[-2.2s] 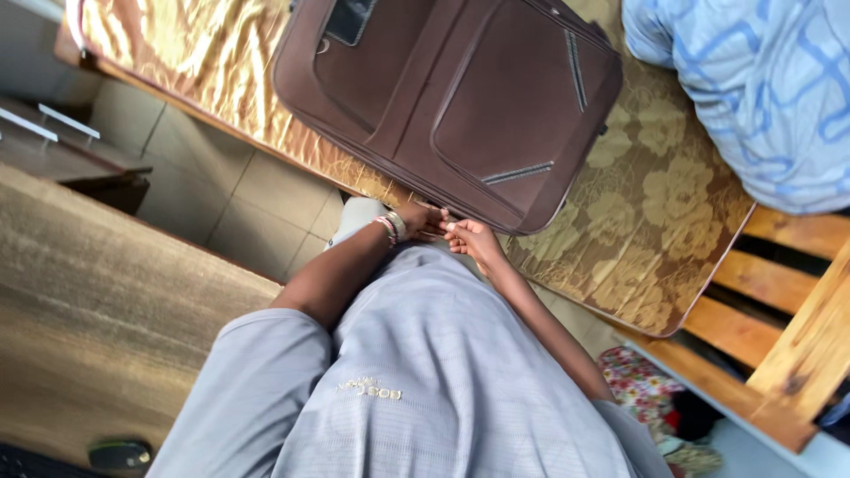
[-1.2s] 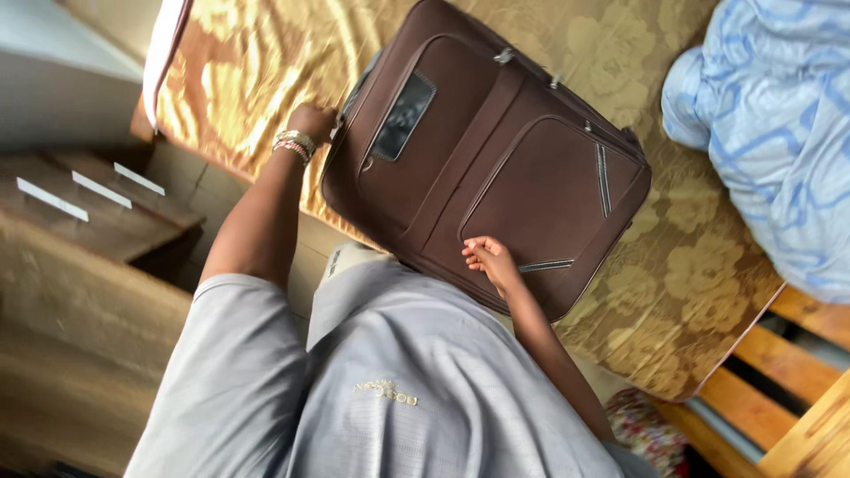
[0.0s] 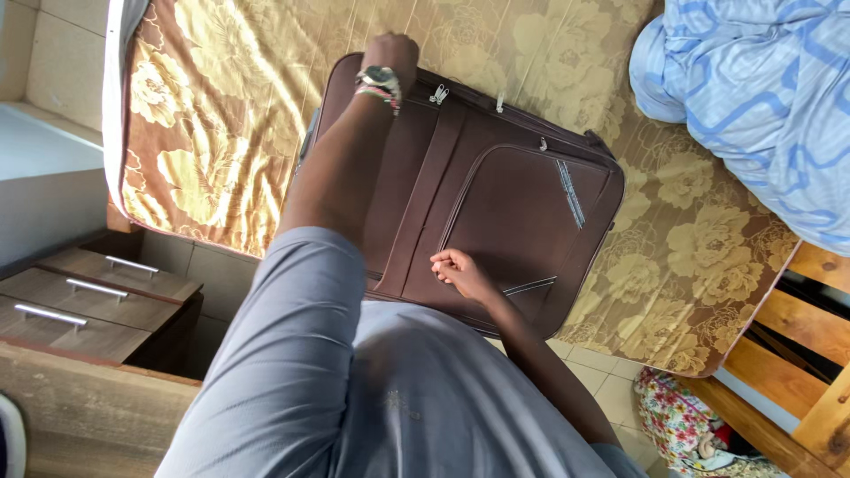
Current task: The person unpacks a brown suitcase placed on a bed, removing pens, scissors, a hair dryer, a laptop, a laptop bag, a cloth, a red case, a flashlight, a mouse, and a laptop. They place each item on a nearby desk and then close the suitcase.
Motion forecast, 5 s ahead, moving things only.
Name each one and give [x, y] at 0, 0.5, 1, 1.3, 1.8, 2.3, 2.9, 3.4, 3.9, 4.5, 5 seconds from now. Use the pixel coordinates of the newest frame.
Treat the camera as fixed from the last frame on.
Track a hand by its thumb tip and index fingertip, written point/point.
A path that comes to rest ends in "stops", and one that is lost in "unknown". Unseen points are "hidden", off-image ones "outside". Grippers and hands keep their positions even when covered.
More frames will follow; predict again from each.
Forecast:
brown suitcase: [458, 193] [458, 198] [455, 212] [453, 257] [460, 293] [435, 302] [453, 207] stops
lavender thermos flask: hidden hidden hidden hidden [468, 301] [468, 301] [468, 301] [473, 291] [496, 349] [546, 430] outside
left hand: [410, 57]/[406, 57] [315, 219]/[296, 217] [294, 222]/[303, 224] [282, 268]/[294, 257] [324, 305]/[328, 289] [360, 325]/[360, 297] [379, 307]/[384, 294] [380, 305]/[383, 294] [471, 355]/[456, 326] [496, 415]/[484, 403] outside
right hand: [439, 266]/[434, 262] [444, 270]/[438, 268] [435, 316]/[426, 318] [439, 382]/[421, 372] [500, 382]/[492, 393] [552, 375]/[573, 299] [480, 310]/[489, 297] [491, 310]/[489, 293] [502, 343]/[500, 320] [515, 421]/[503, 395] outside/[446, 472]

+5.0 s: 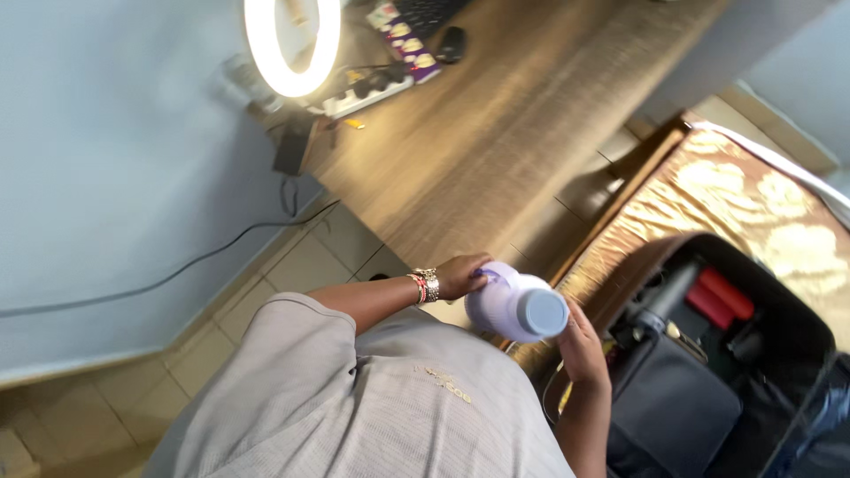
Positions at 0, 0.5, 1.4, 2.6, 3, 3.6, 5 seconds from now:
lavender thermos flask: [515, 305] [422, 233] [436, 193] hidden hidden hidden [328, 3]
left hand: [487, 280]/[492, 267] [408, 213]/[416, 206] [429, 182]/[435, 180] [403, 149]/[384, 131] [404, 151]/[386, 133] [402, 149]/[384, 130] [464, 256]/[472, 222]
right hand: [569, 305]/[549, 291] [465, 254]/[459, 241] [444, 163]/[438, 150] unknown

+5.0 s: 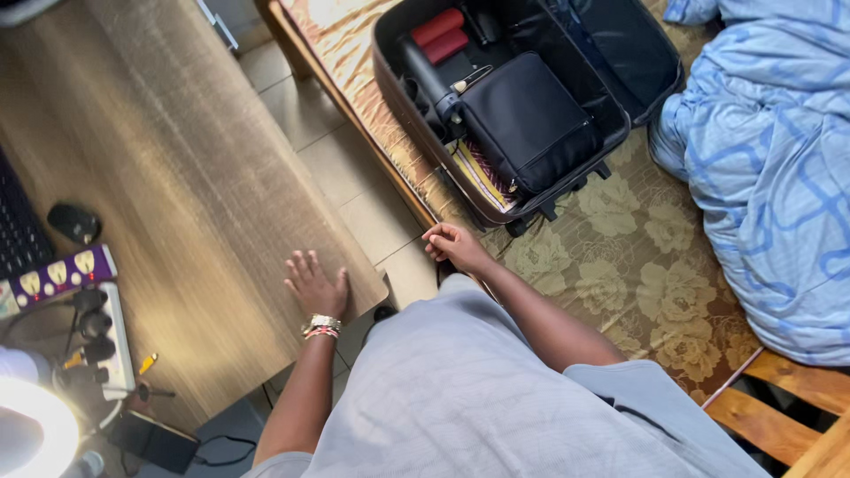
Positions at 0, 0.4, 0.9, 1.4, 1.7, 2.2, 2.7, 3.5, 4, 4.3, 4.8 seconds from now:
dark grey water bottle: [428, 80] [428, 80] [428, 80] [421, 65] [449, 39] [353, 201] [249, 241] [189, 128] outside outside outside
left hand: [342, 269]/[307, 251] [380, 248]/[344, 227] [382, 252]/[346, 220] [363, 251]/[343, 222] [353, 251]/[343, 226] [332, 245]/[280, 207] [250, 279]/[250, 242] [269, 225]/[214, 214] [228, 201]/[165, 181] [221, 199]/[156, 178] [212, 197]/[146, 176]
right hand: [433, 236]/[426, 237] [466, 170]/[461, 173] [450, 101]/[447, 112] [432, 94]/[450, 102] [467, 83]/[471, 87] [380, 197]/[389, 166] [241, 208]/[222, 195] [162, 111]/[135, 90] outside outside outside

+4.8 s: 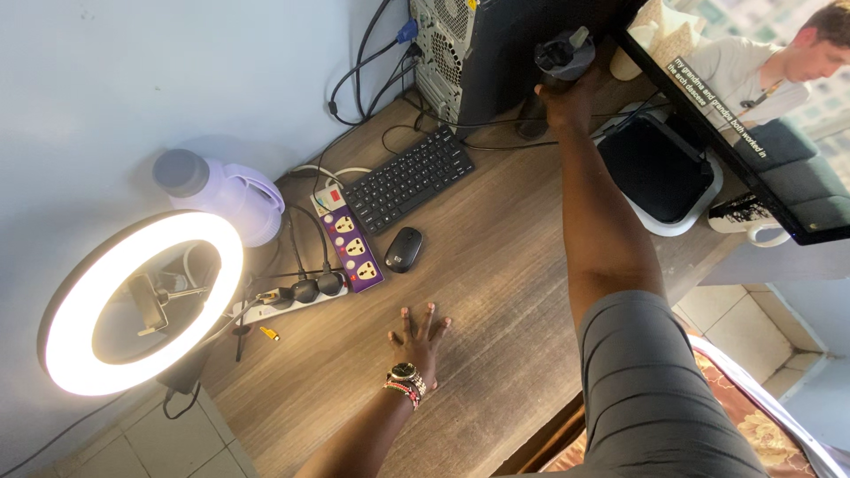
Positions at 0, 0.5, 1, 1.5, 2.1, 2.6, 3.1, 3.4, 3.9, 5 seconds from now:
dark grey water bottle: [552, 77] [530, 107] stops
left hand: [433, 389]/[448, 316] [433, 387]/[446, 320] [425, 381]/[440, 319] [382, 451]/[412, 396] outside outside outside outside outside outside
right hand: [535, 90]/[587, 57] [466, 311]/[504, 278] outside/[431, 466] outside outside outside outside outside outside outside

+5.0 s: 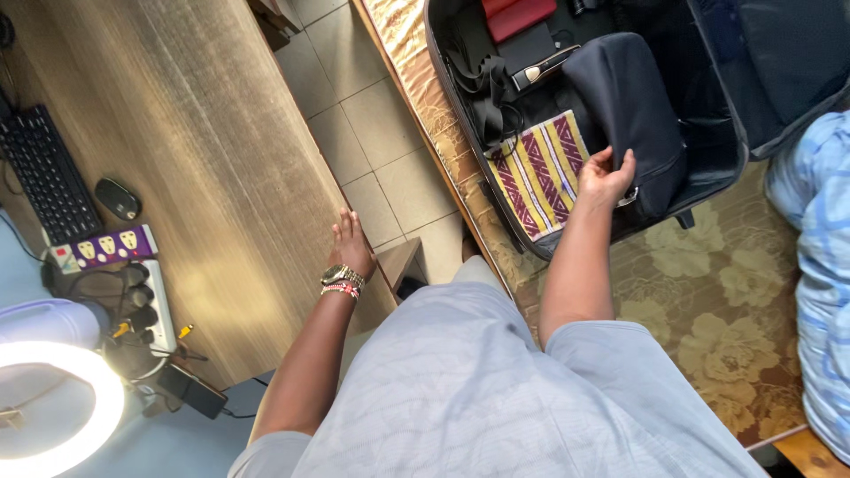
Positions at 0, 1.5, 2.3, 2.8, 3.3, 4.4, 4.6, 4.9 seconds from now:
black laptop bag: [628, 122] [265, 288] [235, 283] stops
black strap and charger cable bundle: [486, 96] [486, 96] [486, 96] [486, 96] [483, 85] [545, 133] [542, 115] [372, 209]
left hand: [370, 256]/[351, 212] [275, 365]/[267, 358] [328, 271]/[283, 243] [333, 269]/[306, 230] [373, 278]/[328, 245] [377, 276]/[333, 243] [373, 269]/[335, 241] [316, 283]/[317, 242]
right hand: [633, 147]/[618, 146] [313, 270]/[318, 250] [473, 187]/[466, 187] [474, 128]/[508, 96] [474, 128]/[487, 105] [554, 171]/[560, 156] [543, 176]/[546, 150] [394, 259]/[387, 228]

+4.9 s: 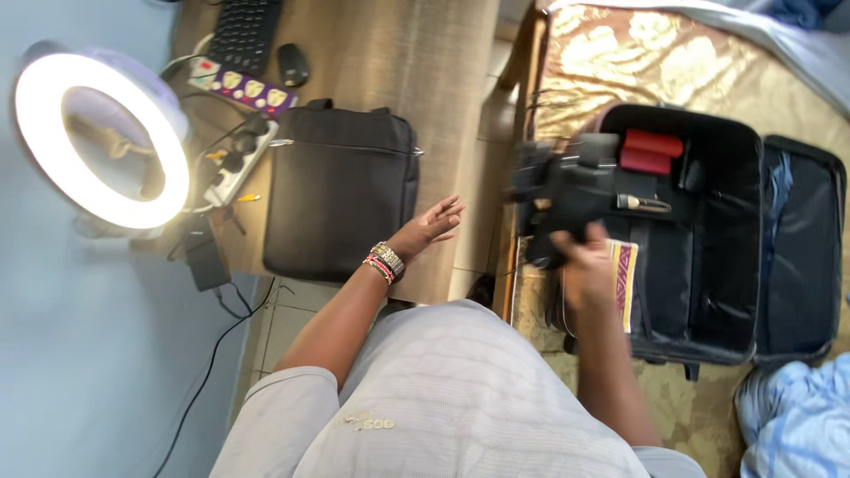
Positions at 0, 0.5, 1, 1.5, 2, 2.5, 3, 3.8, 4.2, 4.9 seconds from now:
black strap and charger cable bundle: [564, 193] [337, 185] [323, 187] [327, 181] stops
yellow and maroon patterned cloth: [620, 284] [620, 284] [620, 284] [620, 284] [620, 284] [600, 267] [630, 275] [381, 164] [324, 160] [411, 105]
left hand: [454, 222]/[453, 198] [330, 203]/[303, 185] [316, 213]/[278, 181] [457, 207]/[462, 183] [459, 246]/[460, 201] [460, 248]/[461, 201] [457, 250]/[457, 202] [390, 187]/[387, 175] [335, 188]/[319, 168] [545, 179]/[542, 163]
right hand: [558, 236]/[568, 211] [371, 206]/[389, 178] [420, 246]/[418, 235] [569, 262]/[562, 255] [594, 284]/[616, 281] [598, 279]/[608, 276] [648, 286]/[642, 281] [470, 230]/[459, 227] [484, 216]/[474, 213] [632, 192]/[624, 207]

